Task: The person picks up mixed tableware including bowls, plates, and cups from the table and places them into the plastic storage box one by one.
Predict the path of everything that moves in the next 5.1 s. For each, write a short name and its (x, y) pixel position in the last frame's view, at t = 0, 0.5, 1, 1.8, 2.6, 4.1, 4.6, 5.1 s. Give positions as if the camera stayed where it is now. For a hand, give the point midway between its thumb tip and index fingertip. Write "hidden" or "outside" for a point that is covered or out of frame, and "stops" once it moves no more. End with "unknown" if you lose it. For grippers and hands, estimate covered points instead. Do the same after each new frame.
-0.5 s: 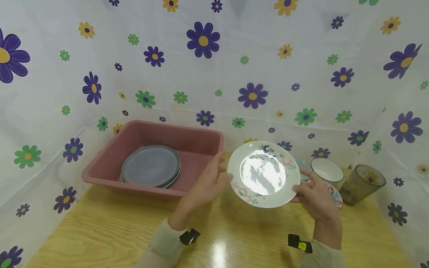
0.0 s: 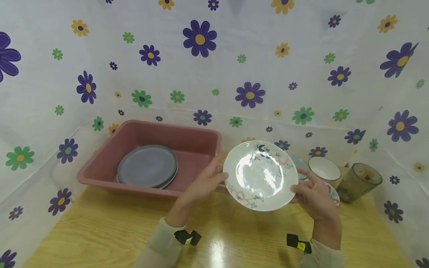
white floral plate: (260, 176) (258, 178) (256, 180) (252, 177) (245, 175) (215, 144) (205, 140) (188, 135)
left hand: (222, 160) (221, 165) (219, 166) (214, 163) (208, 160) (180, 143) (170, 141) (157, 139)
right hand: (280, 175) (279, 175) (278, 175) (273, 171) (266, 169) (236, 177) (219, 184) (211, 187)

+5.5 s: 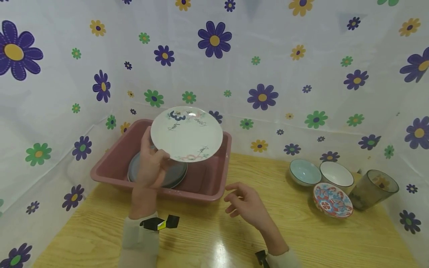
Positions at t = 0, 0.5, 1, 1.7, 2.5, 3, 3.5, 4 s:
white floral plate: (186, 134) (175, 141) (168, 145) (156, 151) (159, 155) (158, 156) (157, 157) (155, 158)
left hand: (159, 138) (149, 145) (144, 147) (137, 150) (140, 152) (139, 153) (135, 154) (133, 155)

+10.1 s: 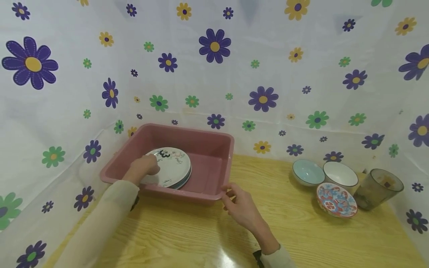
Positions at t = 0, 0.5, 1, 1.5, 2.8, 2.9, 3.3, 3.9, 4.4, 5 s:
left hand: (153, 166) (173, 160) (186, 165) (193, 167) (217, 173) (218, 173) (219, 174) (224, 176) stops
right hand: (213, 188) (213, 189) (219, 186) (237, 180) (283, 177) (285, 177) (305, 177) (332, 183) (351, 195) (342, 199)

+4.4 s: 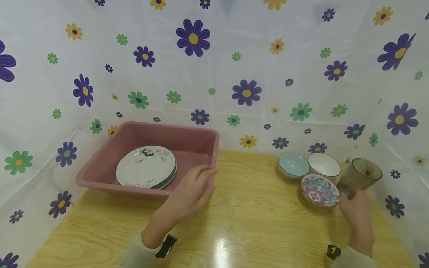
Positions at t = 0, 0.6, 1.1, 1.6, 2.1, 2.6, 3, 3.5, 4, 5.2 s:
red and blue patterned bowl: (320, 191) (320, 191) (319, 192) (319, 193) (320, 192) (320, 193) (321, 195) (326, 194) (328, 189) (313, 178)
right hand: (334, 187) (325, 191) (323, 192) (322, 193) (321, 193) (320, 193) (321, 195) (327, 193) (329, 189) (317, 175)

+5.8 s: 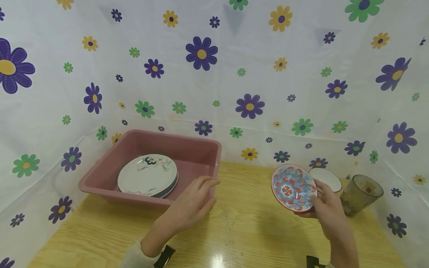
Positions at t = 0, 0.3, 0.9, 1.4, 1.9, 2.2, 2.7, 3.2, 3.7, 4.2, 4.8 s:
red and blue patterned bowl: (294, 188) (282, 191) (262, 199) (250, 205) (245, 209) (243, 210) (242, 211) (241, 212) (242, 212) (243, 208) (242, 207)
left hand: (211, 186) (211, 187) (217, 189) (219, 191) (224, 200) (224, 203) (225, 203) (223, 202) (221, 201) (220, 191) (220, 191)
right hand: (299, 182) (287, 181) (267, 186) (255, 190) (249, 193) (247, 194) (246, 195) (246, 195) (245, 194) (247, 193) (247, 191)

